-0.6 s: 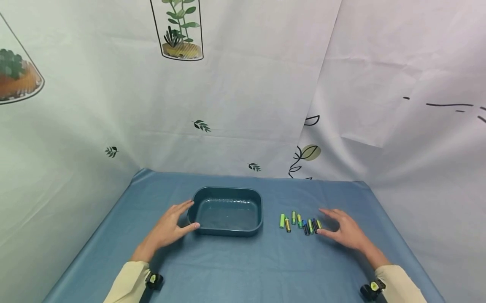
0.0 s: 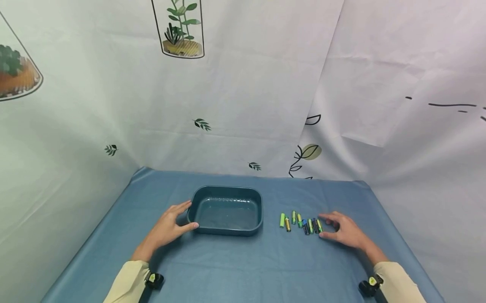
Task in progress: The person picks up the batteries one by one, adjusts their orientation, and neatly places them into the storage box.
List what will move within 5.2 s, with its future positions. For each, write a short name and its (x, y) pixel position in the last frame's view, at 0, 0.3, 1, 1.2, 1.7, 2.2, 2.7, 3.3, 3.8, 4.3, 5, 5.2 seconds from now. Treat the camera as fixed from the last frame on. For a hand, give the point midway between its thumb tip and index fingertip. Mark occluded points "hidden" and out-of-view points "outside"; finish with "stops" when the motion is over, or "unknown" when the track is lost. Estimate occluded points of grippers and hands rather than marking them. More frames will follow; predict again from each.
green and yellow battery: (320, 226) (320, 226) (316, 213) (308, 205) (280, 194) (254, 188) (232, 187) (209, 194) (203, 200) (202, 205) stops
right hand: (317, 228) (317, 230) (313, 218) (305, 210) (276, 197) (250, 192) (228, 191) (204, 198) (197, 204) (196, 208) stops

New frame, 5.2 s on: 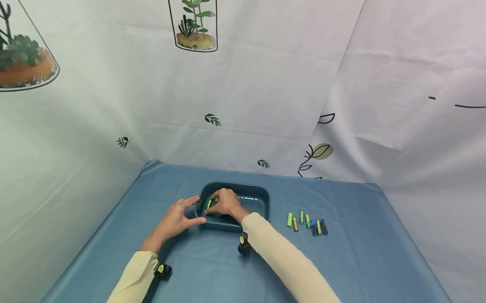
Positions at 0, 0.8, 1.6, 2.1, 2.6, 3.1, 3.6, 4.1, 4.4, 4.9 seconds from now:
slim dark blue battery: (324, 227) (324, 227) (324, 227) (324, 227) (324, 227) (325, 225) (323, 221) (307, 208) (291, 201) (269, 192)
right hand: (203, 206) (247, 193) (320, 216) (322, 226) (321, 228) (322, 229) (321, 224) (304, 211) (287, 204) (264, 195)

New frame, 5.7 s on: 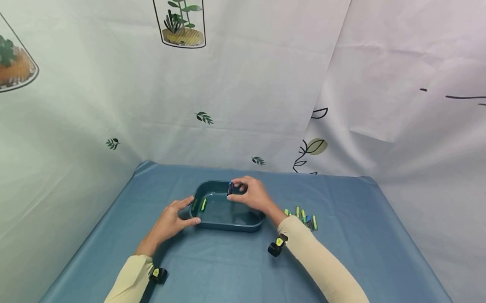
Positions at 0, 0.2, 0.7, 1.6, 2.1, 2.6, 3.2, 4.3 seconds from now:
slim dark blue battery: (230, 189) (225, 189) (216, 193) (209, 200) (209, 203) stops
right hand: (225, 191) (220, 192) (210, 196) (204, 203) (203, 206) (206, 200) (265, 193) (314, 221)

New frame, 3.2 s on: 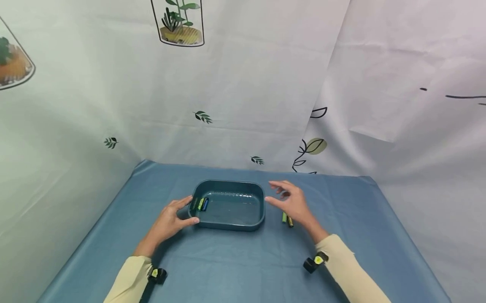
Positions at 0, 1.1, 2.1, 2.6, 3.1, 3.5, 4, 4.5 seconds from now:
green and yellow battery: (0, 0) (0, 0) (0, 0) (314, 222) (312, 210) (299, 199) (280, 190) (257, 186)
right hand: (264, 193) (313, 221) (311, 225) (312, 225) (310, 214) (297, 201) (276, 193) (253, 189)

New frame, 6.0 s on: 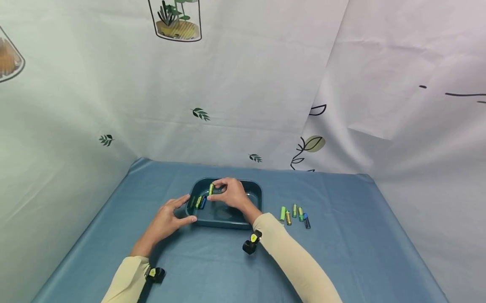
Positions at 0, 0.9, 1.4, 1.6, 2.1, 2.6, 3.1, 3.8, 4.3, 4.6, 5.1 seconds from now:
green and yellow battery: (211, 189) (207, 199) stops
right hand: (205, 193) (200, 202) (200, 204) (201, 204) (204, 199) (229, 191) (282, 197) (309, 218) (305, 222) stops

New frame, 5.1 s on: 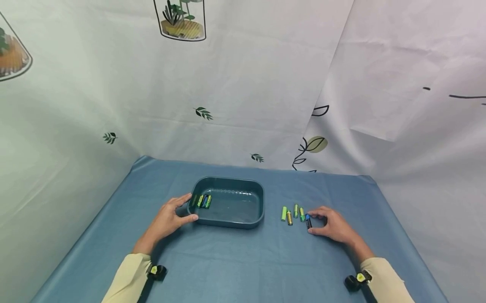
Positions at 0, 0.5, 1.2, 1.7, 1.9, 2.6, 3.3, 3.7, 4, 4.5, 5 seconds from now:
black battery with blue top: (308, 221) (309, 218) (300, 202) (280, 189) (272, 184) (242, 182) (223, 187) (215, 189) (215, 191) (214, 194) (213, 199)
right hand: (305, 225) (307, 221) (296, 206) (277, 193) (268, 188) (238, 183) (218, 189) (209, 192) (209, 194) (208, 197) (207, 203)

